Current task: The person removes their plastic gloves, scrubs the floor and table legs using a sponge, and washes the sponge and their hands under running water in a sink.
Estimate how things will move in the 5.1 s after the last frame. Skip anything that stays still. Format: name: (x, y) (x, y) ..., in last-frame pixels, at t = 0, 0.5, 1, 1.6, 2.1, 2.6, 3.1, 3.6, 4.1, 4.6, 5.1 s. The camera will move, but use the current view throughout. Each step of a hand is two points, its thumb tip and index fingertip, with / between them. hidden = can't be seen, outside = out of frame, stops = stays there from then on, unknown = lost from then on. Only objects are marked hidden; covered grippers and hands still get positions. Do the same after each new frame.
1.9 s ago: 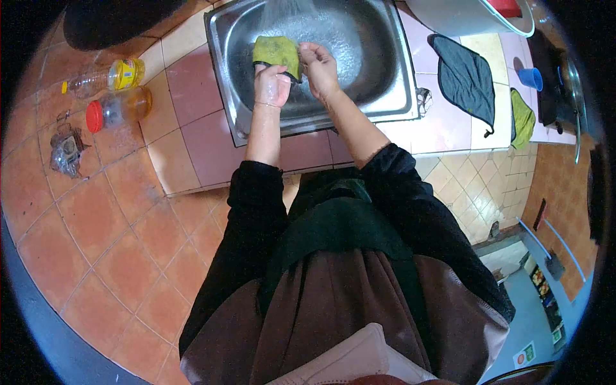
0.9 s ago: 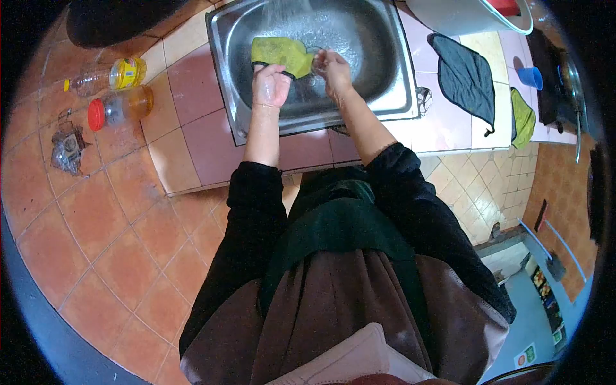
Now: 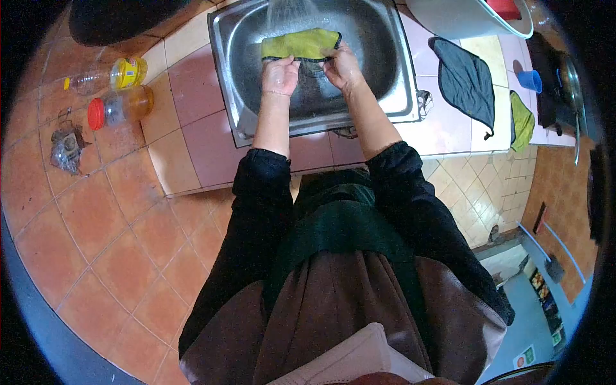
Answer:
yellow-green cloth with dark trim: (301, 45) (308, 45) (299, 44) (282, 44) (289, 48) (294, 50) (294, 51) (290, 55) (293, 64) (297, 74) (280, 63)
left hand: (287, 52)/(283, 42) (303, 52)/(295, 42) (282, 46)/(278, 37) (284, 47)/(276, 32) (288, 58)/(275, 39) (297, 61)/(283, 42) (295, 60)/(283, 43) (273, 48)/(280, 41) (280, 43)/(291, 46) (292, 41)/(300, 48) (268, 34)/(287, 43)
right hand: (322, 49)/(320, 35) (327, 61)/(329, 38) (323, 56)/(322, 36) (319, 52)/(303, 54) (311, 48)/(308, 38) (311, 45)/(313, 39) (312, 43)/(311, 41) (316, 42)/(315, 49) (284, 43)/(286, 48) (301, 30)/(300, 40) (315, 32)/(312, 31)

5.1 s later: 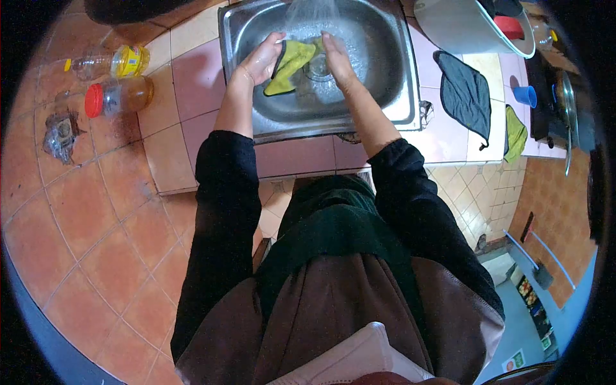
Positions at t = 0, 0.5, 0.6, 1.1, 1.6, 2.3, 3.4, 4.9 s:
yellow-green cloth with dark trim: (292, 64) (292, 72) (292, 65) (301, 69) (306, 64) hidden (298, 67) hidden
left hand: (284, 33)/(301, 45) (288, 51)/(291, 58) (285, 54)/(286, 59) (274, 57)/(276, 59) (279, 40)/(285, 42) (301, 42)/(309, 48) (274, 49)/(283, 49) (291, 42)/(303, 50)
right hand: (328, 37)/(324, 35) (310, 52)/(301, 54) (314, 51)/(309, 54) (332, 53)/(333, 51) (342, 53)/(340, 55) (290, 42)/(298, 49) (317, 38)/(306, 49) (286, 49)/(294, 55)

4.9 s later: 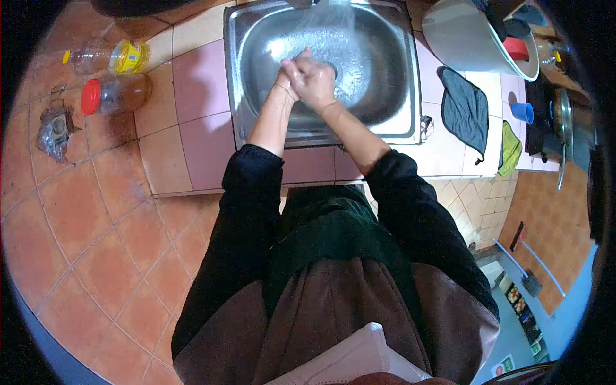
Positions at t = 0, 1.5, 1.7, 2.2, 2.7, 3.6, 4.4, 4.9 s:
yellow-green cloth with dark trim: hidden (292, 71) (286, 70) (313, 80) (314, 73) (292, 69) (293, 73) (297, 77)
left hand: (299, 49)/(310, 59) (268, 48)/(285, 52) (248, 47)/(269, 48) (310, 79)/(309, 60) (305, 51)/(310, 54) (285, 67)/(288, 61) (281, 70)/(285, 64) (287, 70)/(290, 64)
right hand: (295, 57)/(302, 64) (311, 61)/(312, 65) (319, 92)/(318, 81) (307, 72)/(305, 71) (326, 83)/(322, 74) (304, 66)/(303, 61) (311, 58)/(305, 63) (315, 61)/(308, 61)

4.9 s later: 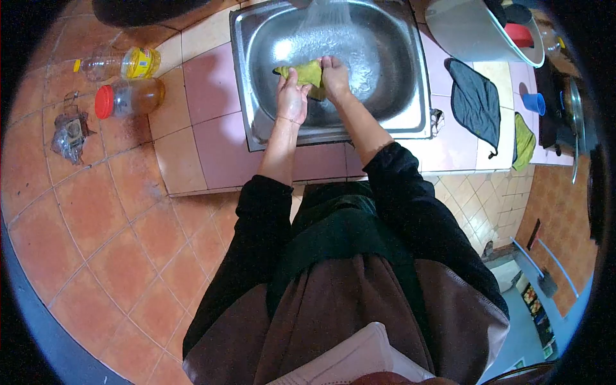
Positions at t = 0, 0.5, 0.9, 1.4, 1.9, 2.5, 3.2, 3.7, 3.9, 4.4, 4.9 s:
yellow-green cloth with dark trim: (304, 75) (309, 74) (308, 83) (306, 93) (307, 86) (296, 71) (306, 68) (305, 68) (297, 68) (338, 92) (305, 87)
left hand: (293, 69)/(296, 63) (304, 56)/(303, 56) (298, 53)/(309, 60) (308, 58)/(315, 64) (302, 54)/(316, 61) (267, 55)/(290, 57) (290, 58)/(296, 56) (293, 66)/(296, 55) (292, 69)/(296, 56) (297, 55)/(311, 60) (303, 56)/(313, 61)
right hand: (321, 58)/(315, 60) (322, 52)/(309, 55) (303, 49)/(303, 61) (307, 45)/(311, 56) (305, 42)/(308, 52) (326, 61)/(320, 61) (323, 62)/(323, 48) (332, 55)/(321, 54) (325, 58)/(318, 58) (286, 63)/(290, 63) (306, 47)/(308, 58)

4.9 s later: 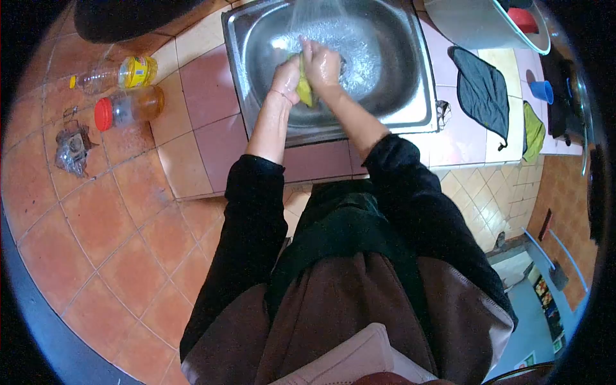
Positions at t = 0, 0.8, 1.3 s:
yellow-green cloth with dark trim: (303, 85) (295, 72) (297, 69)
left hand: (299, 53)/(309, 57) (264, 55)/(271, 54) (276, 49)/(282, 46)
right hand: (300, 44)/(303, 55) (310, 57)/(312, 62) (309, 49)/(302, 47)

